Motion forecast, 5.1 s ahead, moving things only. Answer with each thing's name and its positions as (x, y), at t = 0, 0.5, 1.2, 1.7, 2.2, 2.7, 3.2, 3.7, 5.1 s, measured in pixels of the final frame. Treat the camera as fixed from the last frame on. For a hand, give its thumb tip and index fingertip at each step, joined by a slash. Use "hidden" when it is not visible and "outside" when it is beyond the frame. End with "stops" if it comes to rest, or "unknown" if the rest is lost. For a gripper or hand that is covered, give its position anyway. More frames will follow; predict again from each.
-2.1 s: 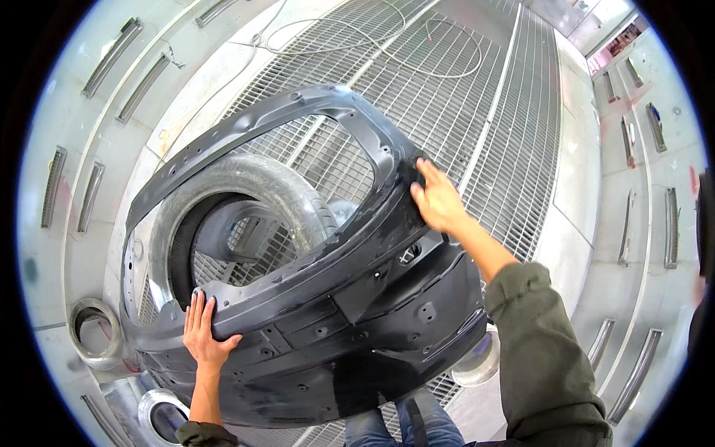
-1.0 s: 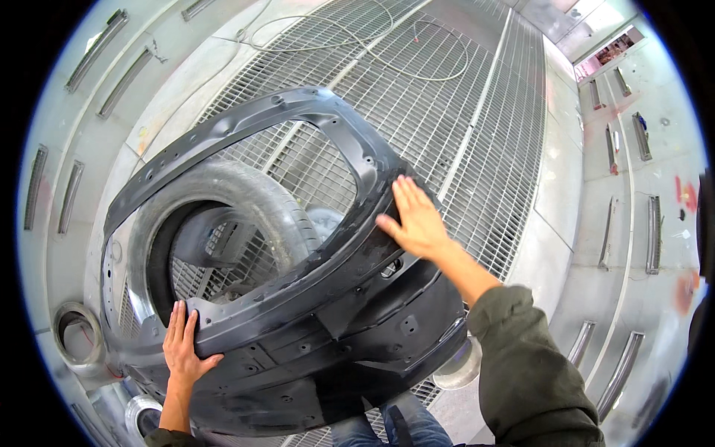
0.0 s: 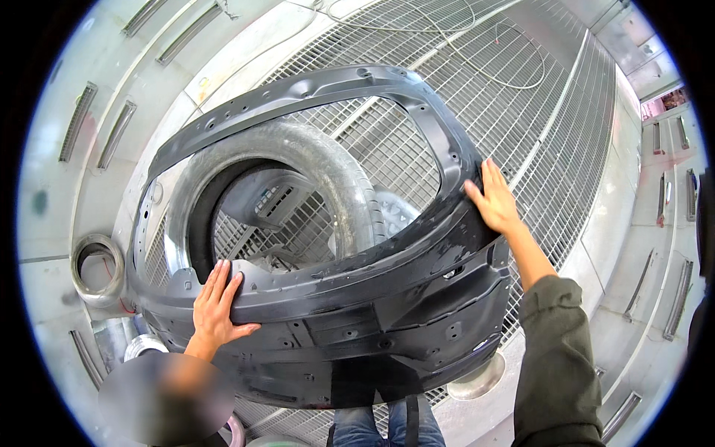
black sandpaper sheet: hidden hidden (481, 180) (473, 213) (510, 209) (502, 197) (495, 184) (489, 195) (284, 255)
right hand: (464, 185)/(488, 164) (463, 188)/(489, 167) (444, 200)/(478, 176) (437, 238)/(474, 205) (464, 222)/(501, 205) (465, 177)/(487, 165) (452, 203)/(479, 179) (441, 221)/(469, 187) (265, 309)/(277, 255)

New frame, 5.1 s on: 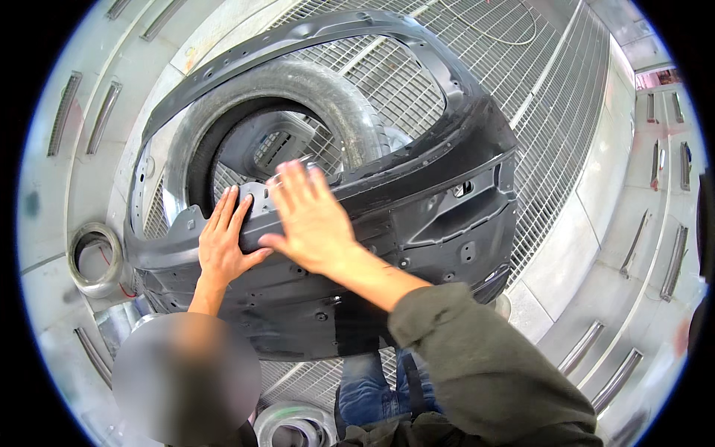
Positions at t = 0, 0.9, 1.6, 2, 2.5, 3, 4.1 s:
black sandpaper sheet: (293, 175) (410, 141) hidden hidden hidden (371, 161) hidden
right hand: (274, 236)/(285, 177) (376, 192)/(392, 145) (451, 128)/(468, 104) (403, 160)/(433, 123) (419, 181)/(432, 134) (330, 219)/(355, 161) (441, 146)/(465, 116)

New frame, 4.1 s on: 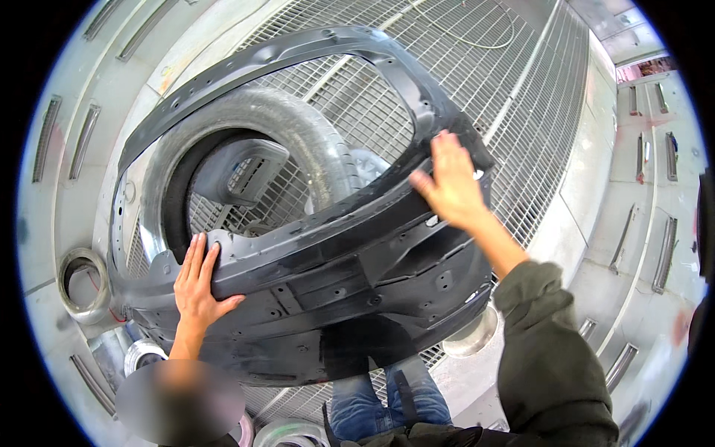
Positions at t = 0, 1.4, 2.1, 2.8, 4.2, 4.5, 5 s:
black sandpaper sheet: hidden hidden hidden (213, 273) hidden hidden (436, 152)
left hand: (243, 298)/(213, 247) (252, 289)/(221, 241) (220, 294)/(188, 251) (214, 292)/(186, 249) unknown
right hand: (416, 174)/(442, 138) (371, 257)/(350, 220) (275, 289)/(257, 260) (227, 310)/(210, 287) (390, 178)/(422, 139) (446, 135)/(471, 121) (401, 182)/(420, 146)

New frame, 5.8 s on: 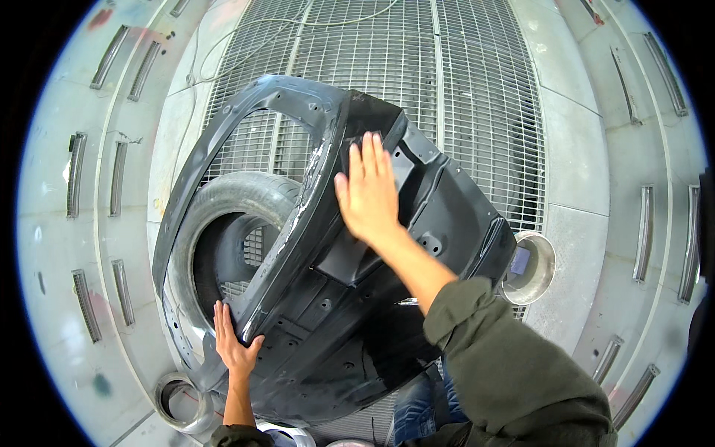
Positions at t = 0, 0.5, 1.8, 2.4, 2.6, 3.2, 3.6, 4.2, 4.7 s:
black sandpaper sheet: (364, 145) (387, 123) (359, 151) (330, 265) (336, 240) (357, 220) (392, 245) (330, 185) (304, 229)
right hand: (334, 183)/(354, 150) (372, 143)/(394, 119) (373, 178)/(358, 154) (340, 271)/(340, 258) (329, 259)/(335, 221) (348, 246)/(351, 207) (376, 219)/(367, 231) (336, 204)/(316, 183) (317, 237)/(295, 219)

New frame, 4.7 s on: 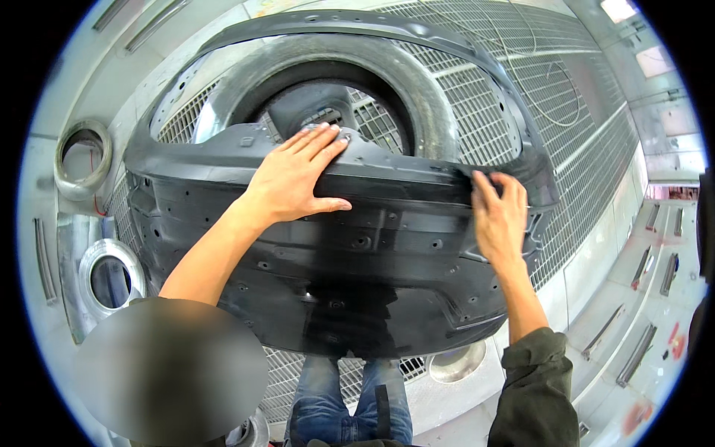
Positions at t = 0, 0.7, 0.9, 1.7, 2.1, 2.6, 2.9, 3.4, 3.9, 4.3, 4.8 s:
black sandpaper sheet: (478, 184) (377, 179) (486, 182) (423, 183) (423, 202) (378, 206) (451, 224) (477, 204) (343, 198) (516, 202) (414, 208)
left hand: (339, 204)/(336, 135) (299, 202)/(291, 137) (301, 203)/(291, 139) (300, 203)/(294, 136) (289, 202)/(285, 136) (286, 200)/(287, 135) (291, 197)/(288, 135) (281, 194)/(278, 134) (287, 190)/(285, 131) (295, 195)/(282, 131) (293, 195)/(282, 132)
right hand: (479, 200)/(485, 173) (381, 198)/(385, 169) (476, 195)/(485, 179) (415, 195)/(428, 176) (426, 214)/(421, 183) (392, 220)/(377, 189) (448, 235)/(443, 204) (464, 226)/(459, 199) (367, 197)/(367, 161) (508, 200)/(507, 192) (424, 206)/(428, 202)

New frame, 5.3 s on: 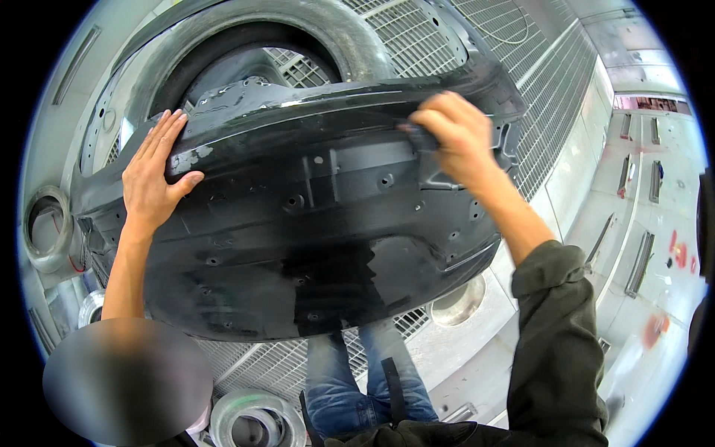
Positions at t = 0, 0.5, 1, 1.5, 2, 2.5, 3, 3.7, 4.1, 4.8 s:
black sandpaper sheet: (422, 134) (438, 134) (502, 128) (481, 121) hidden hidden hidden hidden hidden hidden
left hand: (204, 175)/(181, 114) (186, 186)/(163, 124) (251, 167)/(206, 98) (257, 167)/(212, 97) (258, 165)/(217, 98) (250, 164)/(217, 95) (245, 166)/(204, 101) (314, 154)/(267, 92) (317, 149)/(264, 94) (305, 150)/(253, 102)
right hand: (417, 128)/(417, 121) (440, 124)/(444, 117) (491, 133)/(496, 119) (485, 124)/(481, 117) (438, 134)/(438, 127) (360, 148)/(369, 146) (430, 138)/(436, 136) (493, 134)/(493, 128) (485, 126)/(485, 122) (494, 119)/(493, 116)

